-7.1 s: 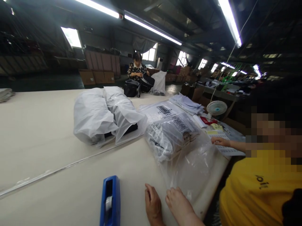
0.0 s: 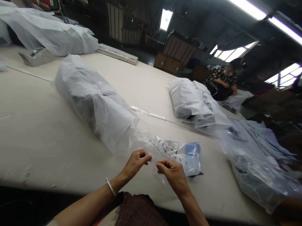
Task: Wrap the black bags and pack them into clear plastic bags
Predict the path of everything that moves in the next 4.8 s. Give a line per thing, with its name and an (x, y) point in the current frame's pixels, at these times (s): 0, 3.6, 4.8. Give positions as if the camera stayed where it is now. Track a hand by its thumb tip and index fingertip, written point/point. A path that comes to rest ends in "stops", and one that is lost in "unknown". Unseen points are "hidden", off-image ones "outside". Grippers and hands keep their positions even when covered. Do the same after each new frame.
clear plastic bag with Ted Baker Sport print: (166, 153) (233, 111) (175, 119)
left hand: (152, 156)/(150, 160) (158, 116)/(156, 120) (154, 95)/(151, 83)
right hand: (158, 163)/(156, 166) outside (207, 115)/(211, 111)

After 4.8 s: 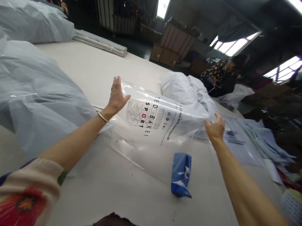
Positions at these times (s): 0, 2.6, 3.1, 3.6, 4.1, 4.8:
clear plastic bag with Ted Baker Sport print: (158, 129) (136, 155) (137, 152) (138, 149) (144, 163) (142, 190)
left hand: (131, 98)/(125, 80) (139, 115)/(140, 114) (132, 115)/(129, 115) (145, 116)/(144, 114) (171, 161)/(168, 159) (177, 180)/(166, 176)

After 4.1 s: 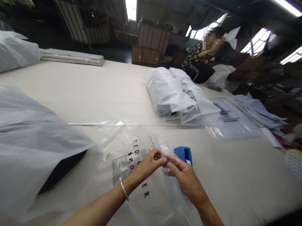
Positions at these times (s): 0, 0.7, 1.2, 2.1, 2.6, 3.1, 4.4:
clear plastic bag with Ted Baker Sport print: (138, 173) (137, 206) (134, 205) (131, 208) (131, 199) (129, 197) outside
left hand: (167, 161)/(164, 159) (173, 182)/(162, 181) (170, 186)/(165, 193) (165, 164)/(161, 166) (159, 201)/(158, 192) (159, 197)/(156, 202) (129, 131)/(135, 128)
right hand: (167, 162)/(165, 154) (178, 205)/(181, 209) (175, 207)/(176, 207) (173, 215)/(175, 213) (166, 195)/(165, 188) (157, 208)/(157, 194) outside/(271, 224)

